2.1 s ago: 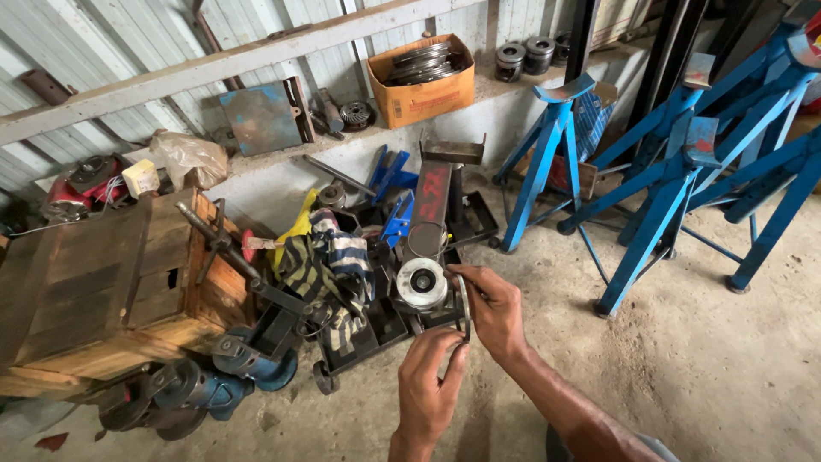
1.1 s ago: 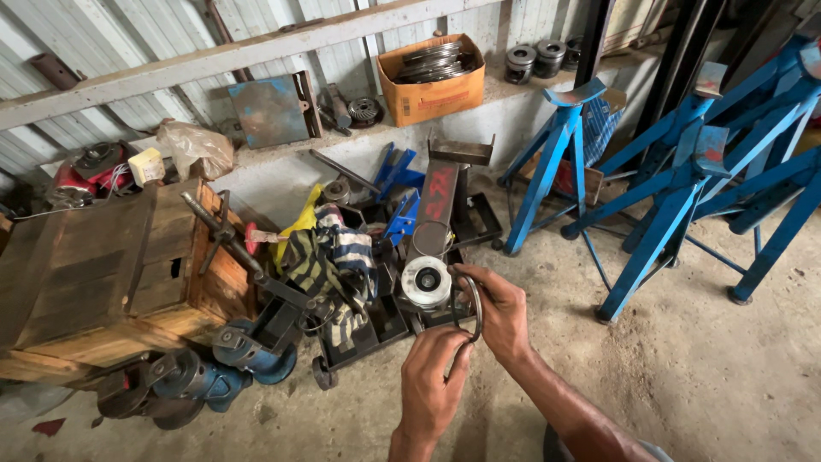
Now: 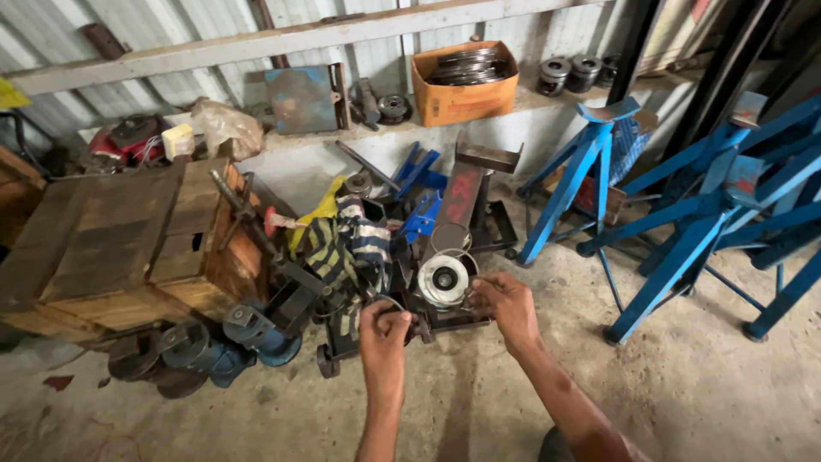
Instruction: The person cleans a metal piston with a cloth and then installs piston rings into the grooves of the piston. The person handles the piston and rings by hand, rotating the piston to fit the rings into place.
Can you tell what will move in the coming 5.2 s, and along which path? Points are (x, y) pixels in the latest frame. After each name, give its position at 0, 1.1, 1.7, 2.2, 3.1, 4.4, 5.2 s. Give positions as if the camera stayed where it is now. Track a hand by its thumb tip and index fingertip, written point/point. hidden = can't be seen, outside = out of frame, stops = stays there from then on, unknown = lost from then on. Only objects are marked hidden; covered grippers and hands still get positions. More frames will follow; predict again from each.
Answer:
silver metal piston: (443, 280) (443, 280) (443, 280) (443, 280) (443, 280) (412, 293) (449, 276)
thin metal piston ring: (452, 278) (435, 289) (452, 273) (440, 279) (447, 284) (415, 289) (455, 271)
metal piston ring: (385, 316) (400, 324) (388, 309) (335, 309) (331, 298) stops
left hand: (403, 313)/(393, 304) (410, 315)/(419, 312) (374, 314)/(372, 296) (321, 320)/(312, 311) (436, 315)/(428, 288) (411, 316)/(391, 289) (460, 295)/(429, 264)
right hand: (479, 281)/(474, 282) (463, 299)/(457, 291) (481, 291)/(478, 284) (474, 290)/(467, 287) (473, 290)/(477, 279) (433, 309)/(440, 281) (470, 293)/(479, 257)

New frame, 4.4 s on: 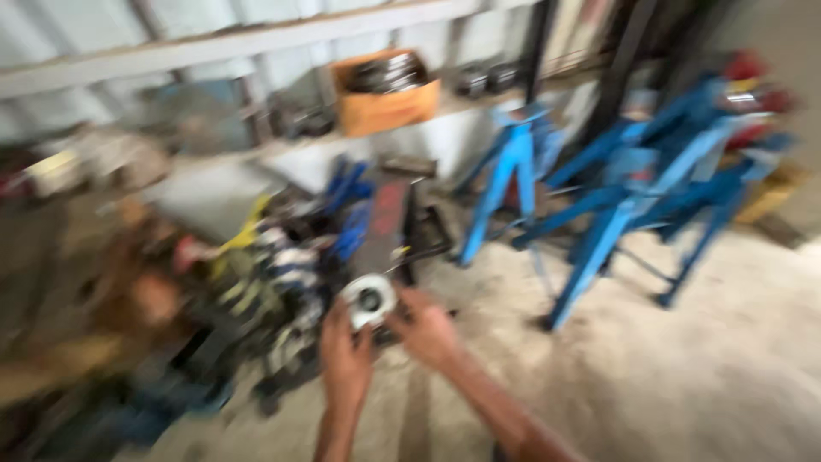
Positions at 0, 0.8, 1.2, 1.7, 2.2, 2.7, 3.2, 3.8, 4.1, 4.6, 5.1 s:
silver metal piston: (368, 302) (405, 282) (401, 288) (395, 288) (390, 289) (395, 284) (419, 294) (463, 258) (449, 258) (395, 297) (424, 329)
thin metal piston ring: (368, 299) (407, 278) (399, 283) (389, 286) (383, 287) (371, 282) (403, 276) (455, 234) (455, 231) (413, 290) (454, 330)
left hand: (366, 328)/(343, 301) (414, 302)/(381, 273) (411, 313)/(375, 273) (403, 311)/(366, 274) (403, 310)/(364, 270) (376, 308)/(363, 270) (328, 309)/(357, 282) (307, 319)/(356, 303) (352, 302)/(371, 297) (377, 317)/(363, 292) (419, 350)/(390, 305)
right hand: (387, 318)/(394, 288) (422, 300)/(429, 262) (415, 309)/(423, 267) (410, 310)/(413, 269) (409, 314)/(408, 269) (415, 299)/(416, 249) (457, 278)/(421, 276) (511, 254)/(454, 249) (487, 274)/(450, 253) (420, 326)/(432, 257) (440, 282)/(429, 285)

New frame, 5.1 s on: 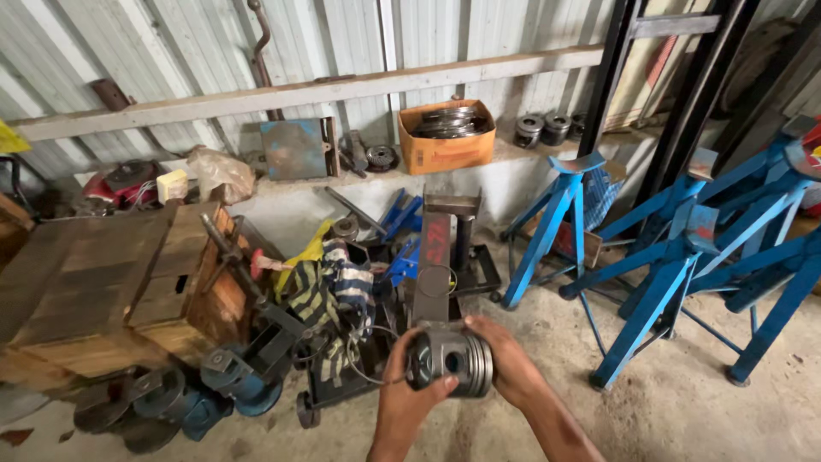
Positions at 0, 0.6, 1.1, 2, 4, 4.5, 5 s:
silver metal piston: (450, 363) (414, 341) (431, 348) (443, 374) hidden hidden (445, 338)
thin metal piston ring: (481, 364) (432, 333) (444, 342) (449, 376) hidden hidden hidden
left hand: (448, 379)/(423, 334) (377, 344)/(406, 328) (385, 345)/(419, 334) (392, 350)/(435, 340) unknown
right hand: (471, 318)/(459, 321) (441, 374)/(455, 297) (462, 343)/(453, 323) (453, 353)/(444, 330) unknown

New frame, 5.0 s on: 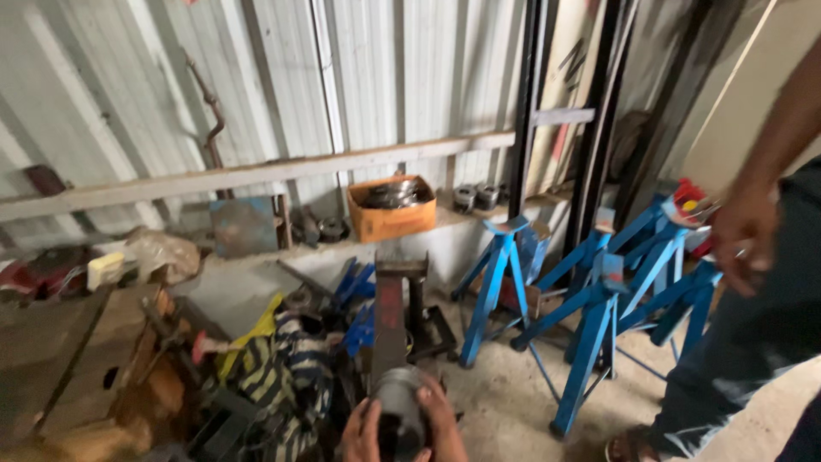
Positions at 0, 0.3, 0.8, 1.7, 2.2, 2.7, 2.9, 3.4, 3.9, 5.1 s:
silver metal piston: (400, 411) (398, 436) (385, 452) (404, 442) (391, 454) (385, 447) (387, 446) (381, 439) (383, 441) hidden
thin metal piston ring: hidden (390, 395) (374, 413) (395, 408) (385, 423) (382, 428) (385, 429) (381, 429) hidden hidden
left hand: (402, 434)/(372, 393) (333, 433)/(344, 411) (333, 434)/(359, 415) (358, 428)/(372, 402) (358, 431)/(368, 406) (380, 444)/(351, 409) (385, 447)/(354, 411) (378, 447)/(349, 416) (368, 391)/(350, 371) (444, 322)/(418, 303)
right hand: (426, 390)/(417, 374) (423, 405)/(402, 387) (412, 412)/(388, 398) (426, 418)/(411, 388) (402, 453)/(404, 394) (395, 448)/(403, 396) (401, 450)/(403, 395) (403, 443)/(397, 395) (393, 440)/(395, 402) (489, 370)/(485, 341)

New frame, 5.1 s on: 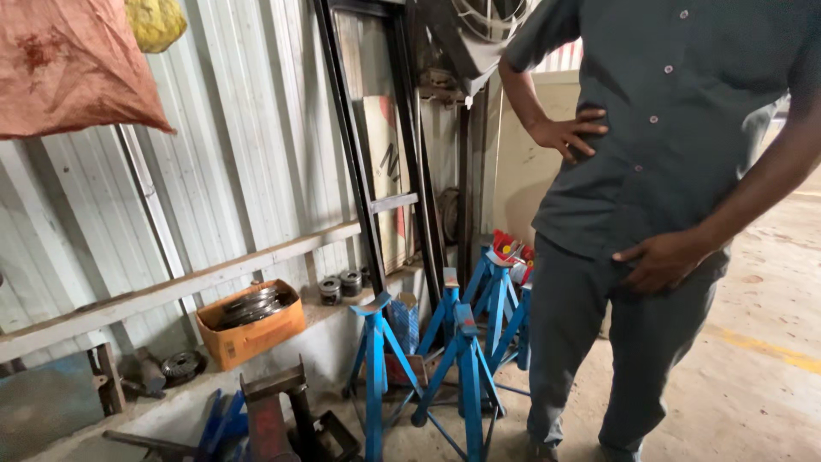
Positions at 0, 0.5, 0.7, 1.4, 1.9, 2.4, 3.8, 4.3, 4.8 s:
left hand: (308, 431)/(280, 421) outside outside outside outside outside outside outside outside
right hand: outside/(351, 434) outside outside outside outside outside outside outside outside

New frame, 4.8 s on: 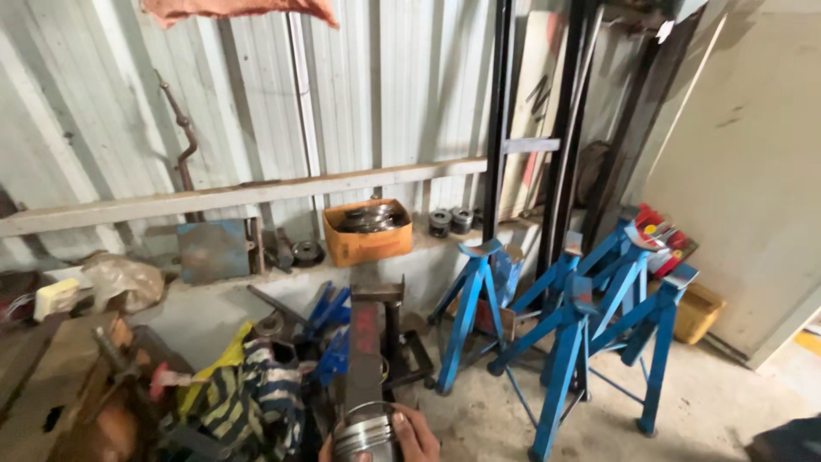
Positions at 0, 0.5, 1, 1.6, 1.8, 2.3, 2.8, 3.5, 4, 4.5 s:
silver metal piston: (366, 441) outside outside outside outside outside outside outside outside outside
thin metal piston ring: (364, 418) (352, 435) (351, 437) (351, 438) (351, 439) (346, 451) stops
left hand: (356, 413)/(347, 395) outside/(331, 440) outside/(325, 441) outside/(326, 437) outside/(324, 442) outside/(313, 458) outside/(318, 455) outside/(316, 456) outside/(328, 452) outside/(330, 456)
right hand: (398, 415)/(391, 406) (389, 433)/(380, 429) (384, 436)/(381, 430) (390, 430)/(387, 424) (392, 428)/(388, 428) (387, 436)/(384, 439) (400, 428)/(392, 441) (392, 429)/(383, 440) (381, 435)/(379, 432) (373, 440)/(367, 441)

